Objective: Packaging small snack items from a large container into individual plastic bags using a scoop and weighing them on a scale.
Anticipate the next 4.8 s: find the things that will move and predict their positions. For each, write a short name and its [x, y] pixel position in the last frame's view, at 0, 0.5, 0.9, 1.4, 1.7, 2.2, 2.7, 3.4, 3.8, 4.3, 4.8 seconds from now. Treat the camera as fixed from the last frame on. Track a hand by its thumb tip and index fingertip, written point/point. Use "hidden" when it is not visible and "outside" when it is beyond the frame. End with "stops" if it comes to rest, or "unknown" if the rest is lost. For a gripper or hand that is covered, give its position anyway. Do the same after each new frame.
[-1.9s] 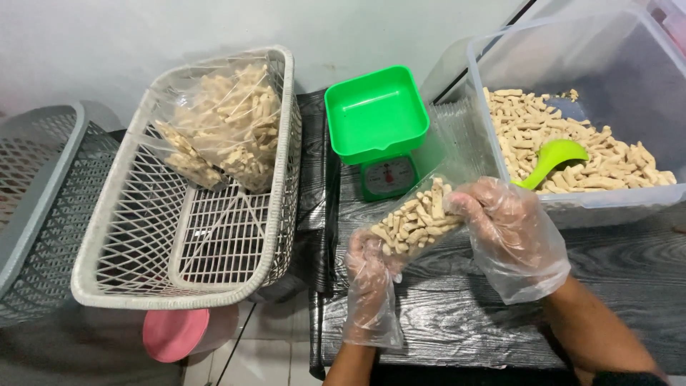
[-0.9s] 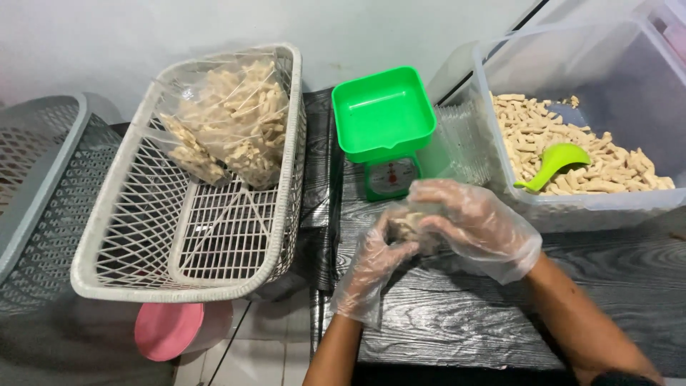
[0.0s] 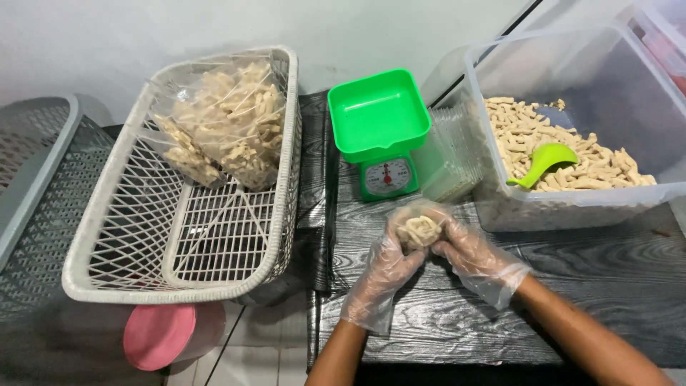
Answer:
clear plastic bag of snack sticks: [418, 229] [419, 229] [387, 119] [370, 92] [374, 91] [374, 94] [373, 94] [377, 88] [393, 207] [396, 240] [395, 246]
left hand: [427, 245]/[433, 213] [432, 249]/[420, 237] [410, 150]/[388, 110] [378, 112]/[366, 82] [377, 110]/[354, 67] [372, 109]/[337, 57] [381, 94]/[347, 51] [375, 75]/[361, 55] [386, 195]/[391, 183] [387, 231]/[390, 229] [387, 239]/[394, 239]
right hand: [435, 227]/[406, 220] [420, 244]/[427, 216] [412, 148]/[419, 116] [388, 105]/[387, 88] [402, 105]/[396, 69] [410, 101]/[405, 59] [396, 85]/[397, 31] [400, 57]/[396, 40] [424, 174]/[420, 178] [418, 224]/[417, 219] [418, 233]/[418, 230]

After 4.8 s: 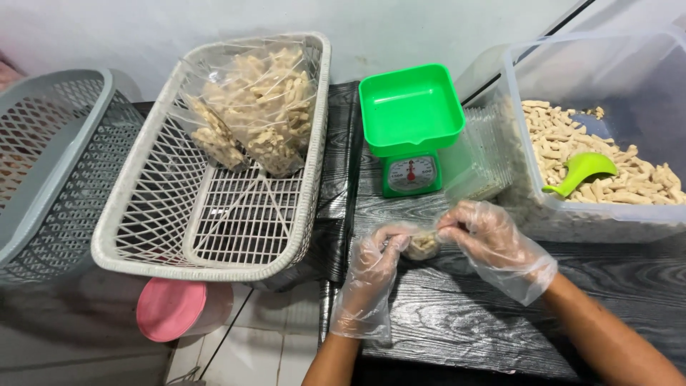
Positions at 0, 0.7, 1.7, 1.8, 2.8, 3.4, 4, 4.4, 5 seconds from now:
clear plastic bag of snack sticks: [421, 242] [305, 220] [214, 139] [208, 140] [234, 142] stops
clear plastic bag: hidden hidden hidden hidden hidden hidden [501, 157] [475, 203] [464, 230]
left hand: [411, 235]/[418, 235] [231, 213]/[237, 220] [235, 191]/[237, 187] [238, 189]/[240, 185] [350, 248]/[367, 212] [469, 209]/[470, 187] [473, 190]/[476, 176] [428, 224]/[430, 220] [446, 262]/[424, 223]
right hand: [441, 232]/[441, 229] [320, 142]/[318, 148] [199, 150]/[194, 143] [224, 161]/[215, 152] [494, 283]/[488, 272] [517, 276]/[507, 271] [501, 264]/[486, 249] [485, 241]/[479, 223] [477, 245]/[470, 227]

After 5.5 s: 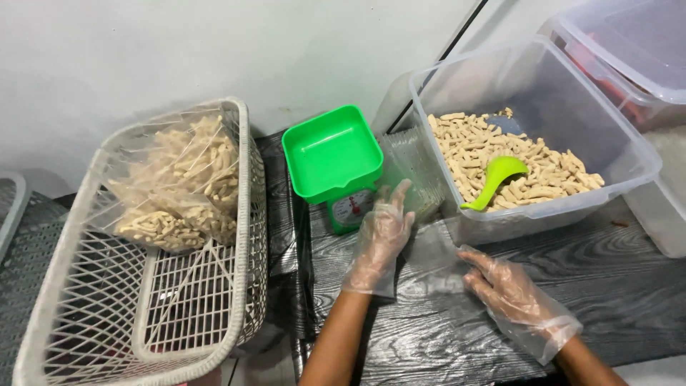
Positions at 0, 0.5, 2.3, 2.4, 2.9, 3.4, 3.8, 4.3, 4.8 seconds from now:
clear plastic bag: [435, 257] [449, 258] [613, 274] [613, 274] [613, 274] [613, 274] [613, 274] [613, 274] hidden
clear plastic bag: hidden hidden hidden hidden [401, 177] [399, 186] [432, 258] [636, 284] [589, 278]
left hand: [410, 214]/[406, 183] [414, 212]/[403, 182] [421, 205]/[395, 211] [416, 210]/[392, 216] [407, 212]/[391, 222] [397, 222]/[392, 212] stops
right hand: [468, 280]/[459, 255] [492, 278]/[477, 258] [550, 283]/[527, 263] [465, 269]/[447, 250] [408, 212]/[413, 198] [410, 209]/[410, 206] [506, 270]/[502, 247] outside [577, 269]/[578, 265]

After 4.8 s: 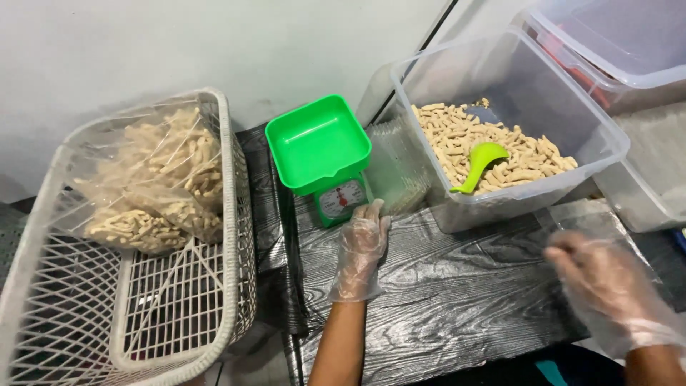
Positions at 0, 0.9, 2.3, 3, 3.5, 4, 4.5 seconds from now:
clear plastic bag: hidden [389, 167] [388, 171] [441, 240] [491, 245] [551, 252] [624, 259]
left hand: [384, 216]/[380, 201] [372, 216]/[366, 212] [377, 216]/[374, 209] [377, 215]/[377, 210] [377, 220]/[379, 213] [381, 218]/[381, 212] [371, 221]/[370, 219]
right hand: [553, 248]/[553, 246] [373, 213]/[361, 208] [372, 211]/[378, 180] [488, 264]/[486, 251] unknown

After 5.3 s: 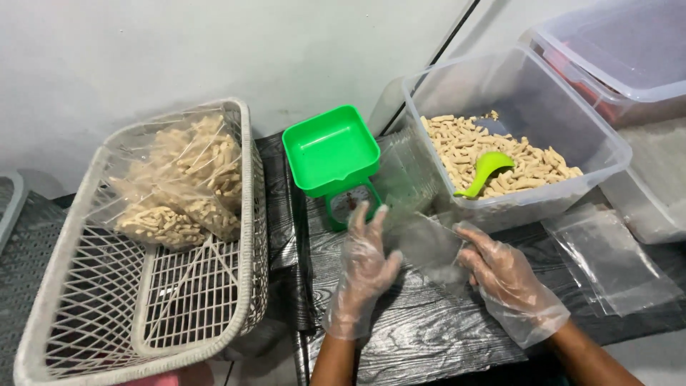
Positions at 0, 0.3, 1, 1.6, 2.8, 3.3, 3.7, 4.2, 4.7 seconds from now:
lime green plastic scoop: [485, 169] [485, 169] [482, 157] [536, 152] [528, 151] [520, 154] [490, 192] [515, 164] [520, 157]
clear plastic bag: [429, 247] [438, 263] [419, 211] [424, 196] [428, 198] [427, 197] [430, 186] [422, 192] [423, 194]
left hand: [396, 251]/[376, 208] [458, 303]/[431, 228] [442, 218]/[422, 185] [449, 210]/[427, 170] [455, 208]/[417, 170] [455, 207]/[414, 167] [460, 185]/[432, 166] [450, 199]/[417, 167] [452, 201]/[411, 164]
right hand: [463, 257]/[457, 230] [437, 251]/[428, 229] [476, 171]/[468, 164] [547, 108]/[531, 134] [552, 107]/[544, 121] [571, 102]/[556, 122] [494, 188]/[488, 181] [529, 175]/[523, 174] [515, 133]/[506, 148]

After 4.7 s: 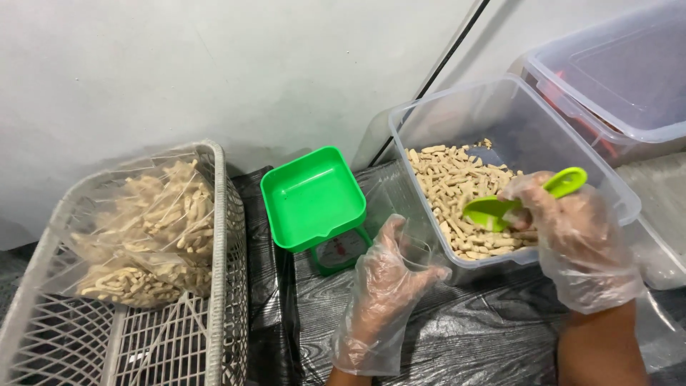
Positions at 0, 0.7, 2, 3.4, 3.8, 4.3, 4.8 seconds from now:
lime green plastic scoop: [520, 202] [521, 199] [499, 238] [515, 198] [513, 200] [528, 188] [500, 231]
left hand: [448, 269]/[401, 217] [441, 270]/[408, 221] [445, 260]/[401, 215] [445, 268]/[406, 219] [450, 269]/[408, 220] [446, 269]/[412, 223] [452, 261]/[421, 216]
right hand: [514, 186]/[505, 200] [541, 160]/[531, 178] [526, 275]/[513, 259] [532, 161]/[526, 181] [535, 162]/[530, 177] [578, 147]/[567, 162] [532, 238]/[525, 232]

